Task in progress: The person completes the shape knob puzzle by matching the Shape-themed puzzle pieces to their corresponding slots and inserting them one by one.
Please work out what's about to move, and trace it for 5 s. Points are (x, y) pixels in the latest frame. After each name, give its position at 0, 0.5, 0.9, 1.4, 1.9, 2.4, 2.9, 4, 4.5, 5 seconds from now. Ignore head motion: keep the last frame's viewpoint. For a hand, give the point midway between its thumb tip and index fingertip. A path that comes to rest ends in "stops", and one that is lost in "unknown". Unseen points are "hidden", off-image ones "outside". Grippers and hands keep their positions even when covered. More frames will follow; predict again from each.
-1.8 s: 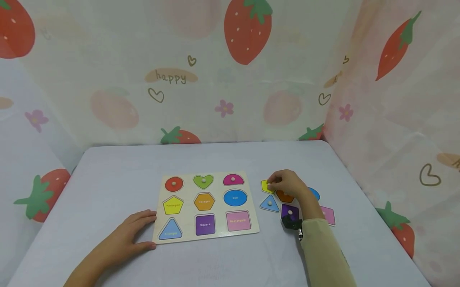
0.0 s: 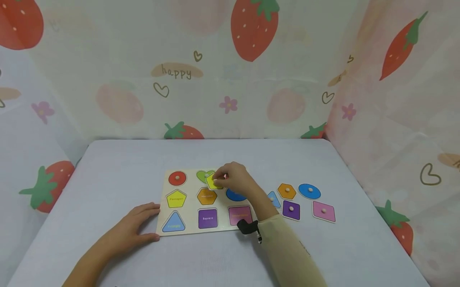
yellow pentagon puzzle piece: (215, 182) (187, 187) (176, 197) stops
right hand: (213, 178) (187, 184) (177, 191) (175, 193) (175, 193) (176, 191) (194, 180) (237, 175) (264, 168) (278, 176)

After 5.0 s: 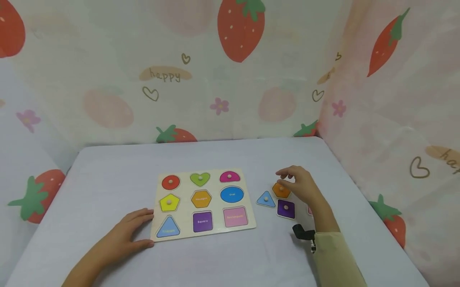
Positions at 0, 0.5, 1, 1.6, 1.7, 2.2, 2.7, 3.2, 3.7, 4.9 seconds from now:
orange hexagon puzzle piece: (281, 190) (281, 190) (281, 190) (280, 188) (278, 185) (255, 177) (225, 178) (207, 186) (201, 195) (200, 199)
right hand: (271, 176) (274, 182) (274, 184) (274, 182) (272, 180) (250, 173) (222, 174) (205, 181) (199, 189) (198, 194)

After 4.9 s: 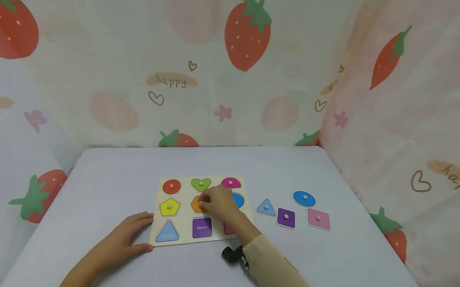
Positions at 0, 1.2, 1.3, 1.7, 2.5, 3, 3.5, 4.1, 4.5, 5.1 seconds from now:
blue oval puzzle piece: (304, 199) (304, 199) (304, 199) (304, 199) (304, 199) (304, 197) (304, 198) (297, 189) (278, 180) (239, 188)
right hand: (198, 198) (265, 181) (269, 180) (281, 179) (296, 185) (296, 189) (296, 191) (290, 185) (272, 178) (237, 184)

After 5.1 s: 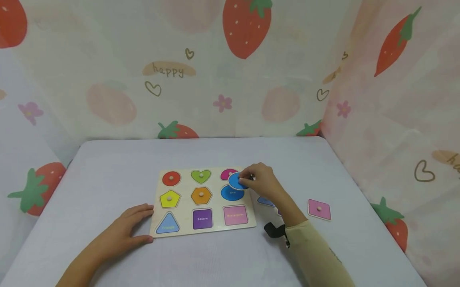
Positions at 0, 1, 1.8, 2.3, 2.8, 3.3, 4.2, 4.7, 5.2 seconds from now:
blue oval puzzle piece: (239, 181) (233, 192) stops
light blue triangle puzzle piece: (266, 200) (266, 200) (266, 200) (266, 200) (266, 200) (266, 200) (265, 199) (244, 192) (205, 196)
right hand: (237, 176) (229, 187) (228, 187) (237, 184) (251, 185) (261, 189) (259, 194) (241, 187) (205, 192)

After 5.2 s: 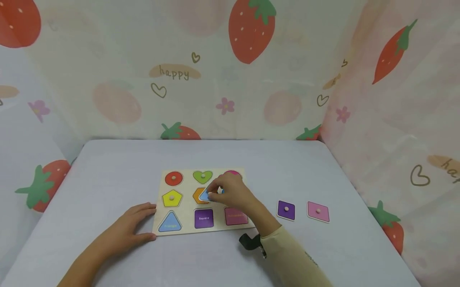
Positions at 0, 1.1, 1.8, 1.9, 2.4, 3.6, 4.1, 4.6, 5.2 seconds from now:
light blue triangle puzzle piece: (208, 195) (169, 221) stops
right hand: (208, 192) (169, 214) (168, 217) (168, 217) (168, 217) (229, 189) (257, 186) (270, 189) (279, 196)

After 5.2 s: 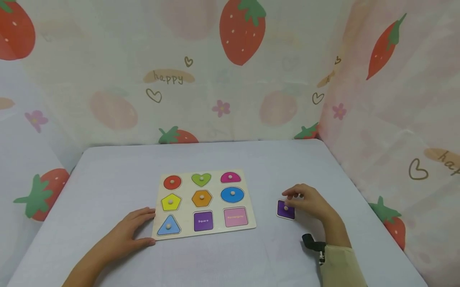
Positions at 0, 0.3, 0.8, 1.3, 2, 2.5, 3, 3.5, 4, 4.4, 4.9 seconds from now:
purple square puzzle piece: (286, 210) (286, 209) (286, 209) (286, 210) (284, 206) (281, 200) (270, 195) (250, 194) (228, 197) (212, 203) (205, 213)
right hand: (278, 196) (279, 200) (278, 203) (279, 204) (277, 201) (274, 195) (263, 191) (244, 190) (224, 194) (209, 199) (202, 208)

